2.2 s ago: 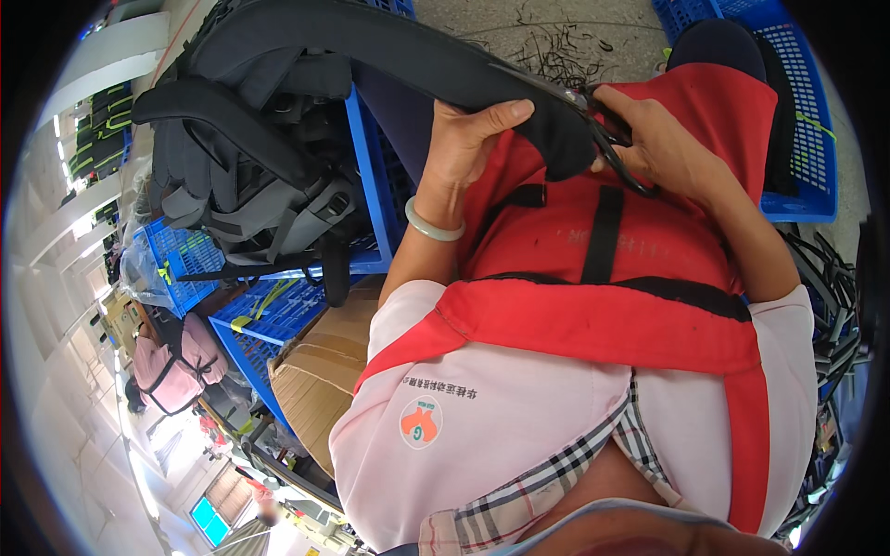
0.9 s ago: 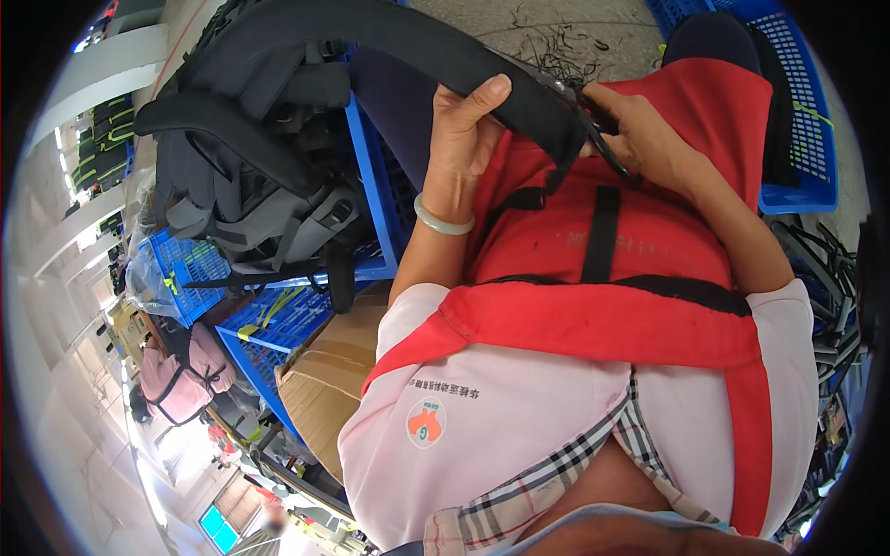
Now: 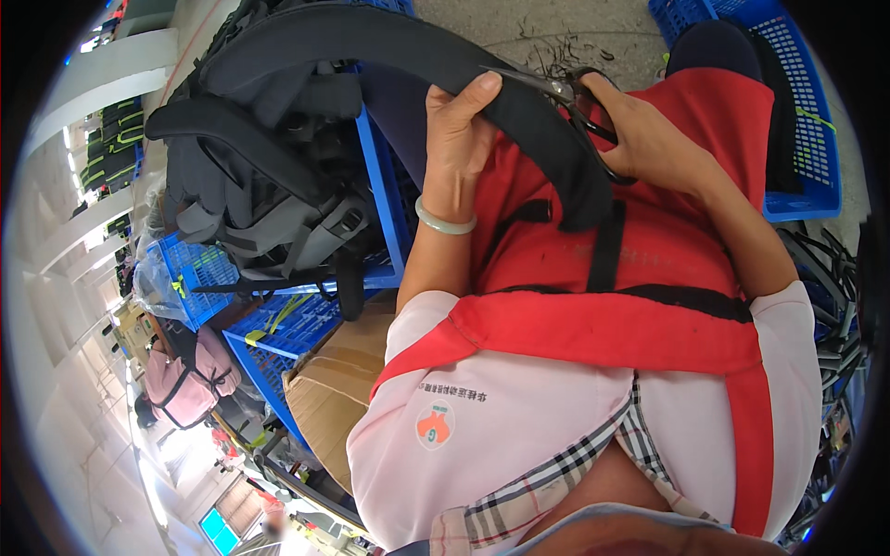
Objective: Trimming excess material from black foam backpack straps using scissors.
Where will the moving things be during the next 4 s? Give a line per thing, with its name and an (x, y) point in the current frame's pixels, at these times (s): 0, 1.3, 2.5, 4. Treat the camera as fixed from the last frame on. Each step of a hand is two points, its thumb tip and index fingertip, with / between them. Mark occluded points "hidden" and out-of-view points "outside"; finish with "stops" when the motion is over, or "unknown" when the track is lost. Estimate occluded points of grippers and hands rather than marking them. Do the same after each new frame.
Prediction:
black padded foam backpack strap: (438, 58) (449, 55) (469, 69) (473, 70)
black-handled metal scissors: (567, 97) (595, 102) (577, 72) (585, 123)
left hand: (488, 82)/(482, 62) (479, 75)/(468, 54) (498, 73)/(496, 51) (505, 85)/(497, 73)
right hand: (585, 148)/(582, 86) (592, 151)/(590, 102) (582, 95)/(583, 66) (591, 174)/(593, 127)

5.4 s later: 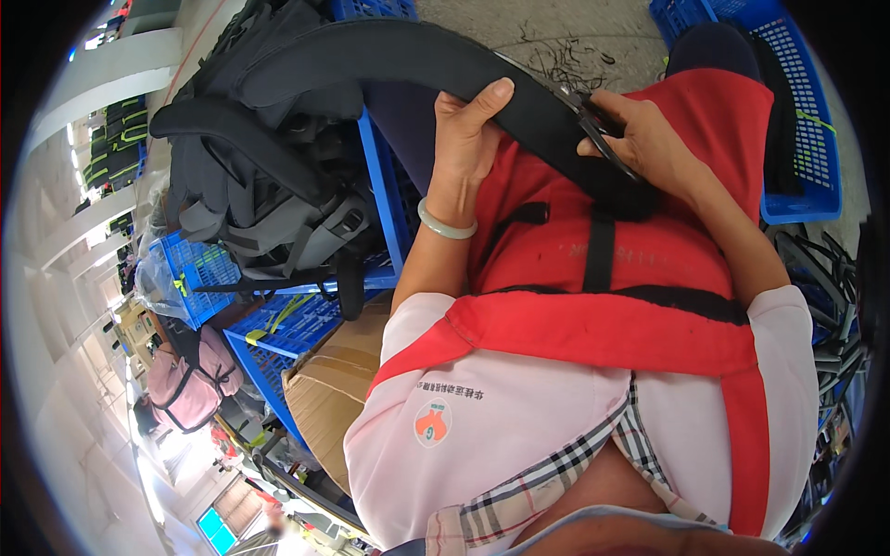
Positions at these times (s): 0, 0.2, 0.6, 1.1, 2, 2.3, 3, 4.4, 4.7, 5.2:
black padded foam backpack strap: (466, 69) (457, 63) (462, 64) (453, 55) (452, 18) (449, 0) outside (429, 8) (439, 12) (444, 9)
black-handled metal scissors: (581, 110) (577, 109) (571, 106) (563, 91) (572, 48) (579, 34) (568, 16) (566, 31) stops
left hand: (504, 82)/(495, 71) (479, 65)/(466, 56) (495, 74)/(485, 64) (467, 55)/(450, 40) (455, 9)/outside outside outside (430, 8)/outside (452, 16)/outside (455, 12)/outside
right hand: (576, 149)/(593, 122) (573, 151)/(589, 120) (562, 142)/(582, 107) (553, 127)/(571, 87) (572, 98)/(585, 57) (575, 82)/(597, 44) (575, 78)/(585, 29) (571, 95)/(579, 37) (569, 96)/(572, 33) (572, 100)/(570, 32)

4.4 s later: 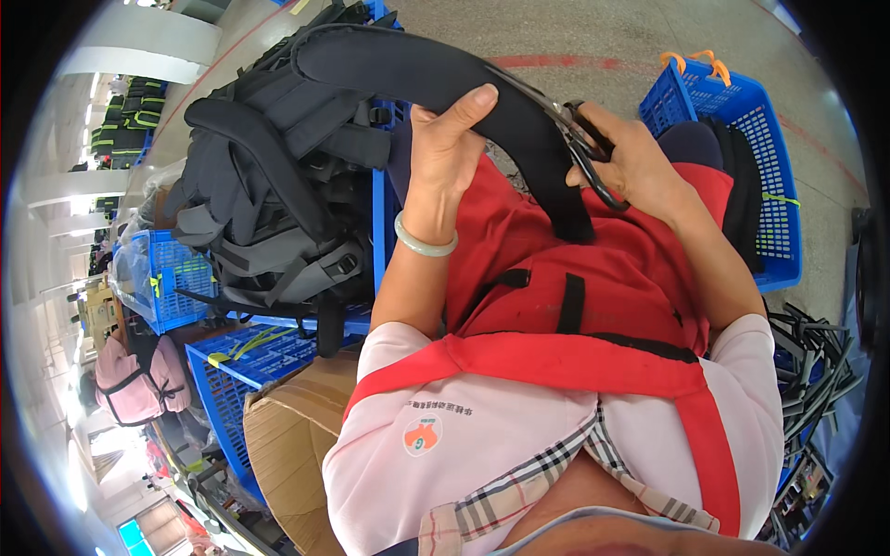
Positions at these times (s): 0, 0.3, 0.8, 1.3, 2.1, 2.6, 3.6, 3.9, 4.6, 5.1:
black padded foam backpack strap: (480, 92) (485, 97) (488, 95) (491, 88) (495, 88) (502, 84) (556, 150) (551, 148) (563, 164) (572, 176)
black-handled metal scissors: (570, 128) (571, 127) (570, 130) (574, 129) (577, 127) (581, 117) (628, 134) (619, 152) (631, 156) (642, 156)
left hand: (481, 93)/(474, 71) (494, 103)/(489, 81) (496, 100)/(491, 79) (499, 96)/(492, 76) (505, 95)/(498, 73) (525, 91)/(513, 69) (554, 121)/(562, 113) (543, 113)/(549, 108) (565, 131)/(569, 122) (580, 147)/(585, 134)
right hand: (565, 179)/(578, 134) (564, 179)/(574, 130) (565, 183)/(572, 129) (564, 176)/(577, 134) (564, 163)/(586, 141) (565, 154)/(587, 131) (613, 161)/(633, 138) (605, 202)/(636, 157) (623, 195)/(642, 162) (639, 196)/(653, 160)

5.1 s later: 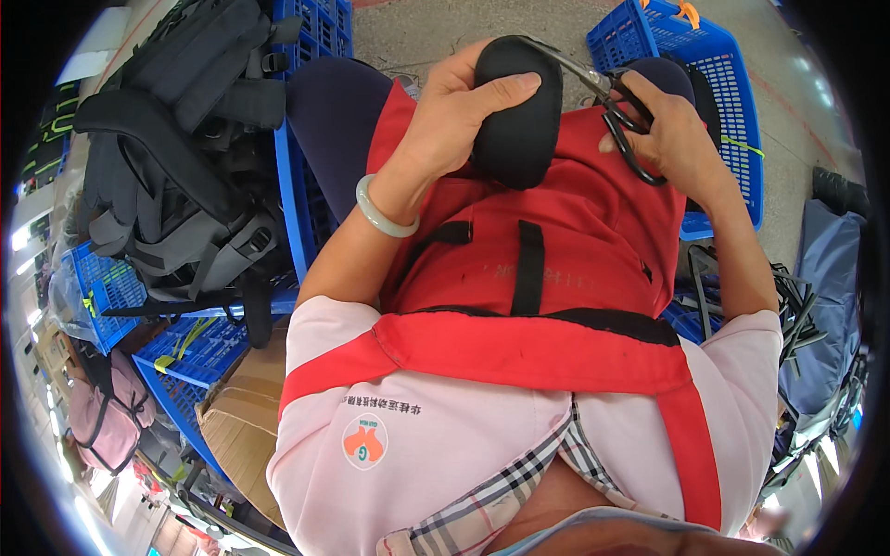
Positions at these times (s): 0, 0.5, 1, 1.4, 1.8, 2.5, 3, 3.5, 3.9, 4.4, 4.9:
black padded foam backpack strap: (519, 117) (516, 123) (518, 128) (520, 130) (521, 121) (501, 100) (496, 105) (499, 107) (499, 108) (499, 109) (520, 119)
black-handled metal scissors: (608, 93) (612, 98) (610, 98) (609, 101) (604, 85) (560, 98) (552, 98) (560, 106) (556, 108) (560, 113) (597, 123)
left hand: (531, 81)/(538, 64) (532, 90)/(541, 71) (533, 94)/(539, 77) (535, 95)/(541, 81) (534, 91)/(541, 74) (489, 60)/(488, 43) (484, 61)/(487, 49) (490, 68)/(489, 51) unknown
right hand: (602, 141)/(621, 98) (610, 143)/(623, 102) (619, 140)/(629, 106) (618, 148)/(631, 115) (606, 135)/(621, 111) (539, 150)/(584, 90) (537, 155)/(565, 110) (545, 161)/(566, 117) (543, 171)/(559, 126) (545, 173)/(562, 138) (582, 175)/(600, 143)

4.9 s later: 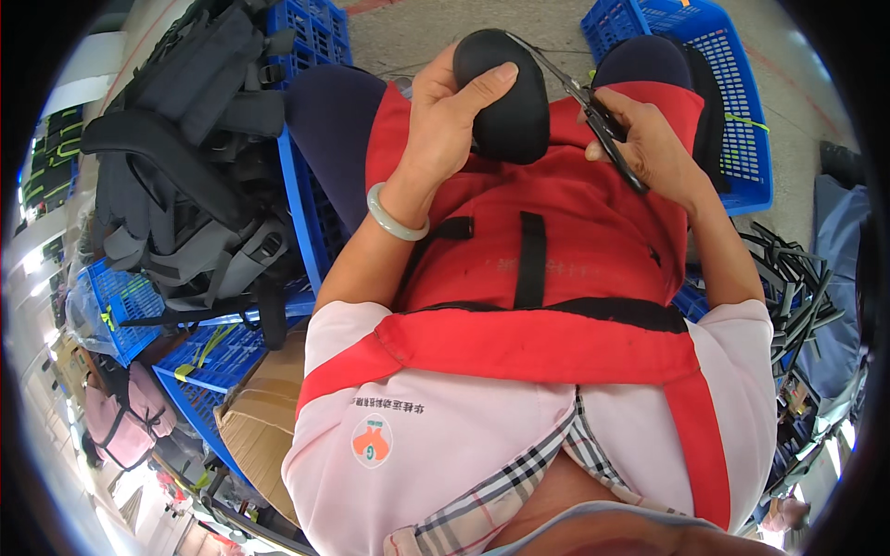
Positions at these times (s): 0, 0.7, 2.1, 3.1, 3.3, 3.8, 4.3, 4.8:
black padded foam backpack strap: (508, 106) (536, 132) (594, 169) (598, 173) (601, 172) (600, 164) (500, 83) (427, 46)
black-handled metal scissors: (588, 104) (632, 122) (684, 140) (685, 143) (686, 141) (678, 124) (669, 99) (594, 119)
left hand: (508, 70)/(509, 53) (552, 108)/(558, 94) (609, 192)/(622, 177) (615, 192)/(623, 178) (617, 194)/(624, 179) (612, 190)/(622, 168) (560, 122)/(601, 143) (506, 85)/(502, 53)
right hand: (577, 157)/(595, 124) (628, 187)/(645, 142) (726, 195)/(718, 139) (715, 214)/(717, 133) (721, 208)/(727, 132) (722, 188)/(732, 119) (670, 154)/(695, 112) (582, 190)/(602, 118)

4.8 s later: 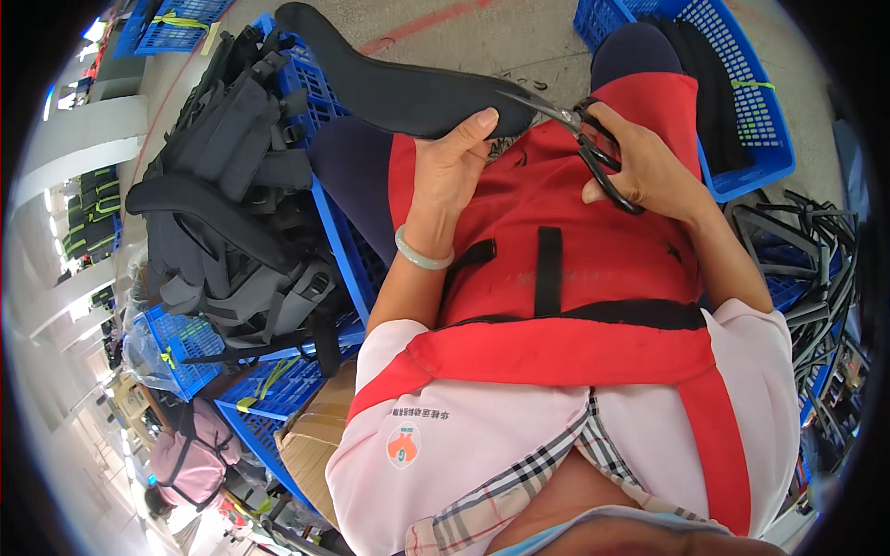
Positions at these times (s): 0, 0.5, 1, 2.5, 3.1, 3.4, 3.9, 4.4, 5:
black padded foam backpack strap: (410, 97) (419, 103) (416, 104) (443, 113) (397, 113) (455, 154) (435, 118) (442, 113) (609, 88)
black-handled metal scissors: (578, 126) (559, 138) (560, 144) (542, 122) (579, 181) (600, 109) (529, 122) (522, 107) (660, 47)
left hand: (487, 116)/(477, 87) (482, 123)/(471, 97) (472, 120)/(467, 99) (518, 154)/(512, 127) (391, 104)/(391, 86) (421, 120)/(426, 95) (448, 124)/(436, 104) (437, 111)/(429, 92) (593, 67)/(598, 50)
right hand: (578, 199)/(589, 123) (566, 210)/(574, 156) (560, 220)/(562, 150) (522, 160)/(538, 145) (593, 182)/(593, 161) (581, 128)/(580, 109) (547, 168)/(546, 119) (520, 147)/(527, 136) (657, 70)/(667, 55)

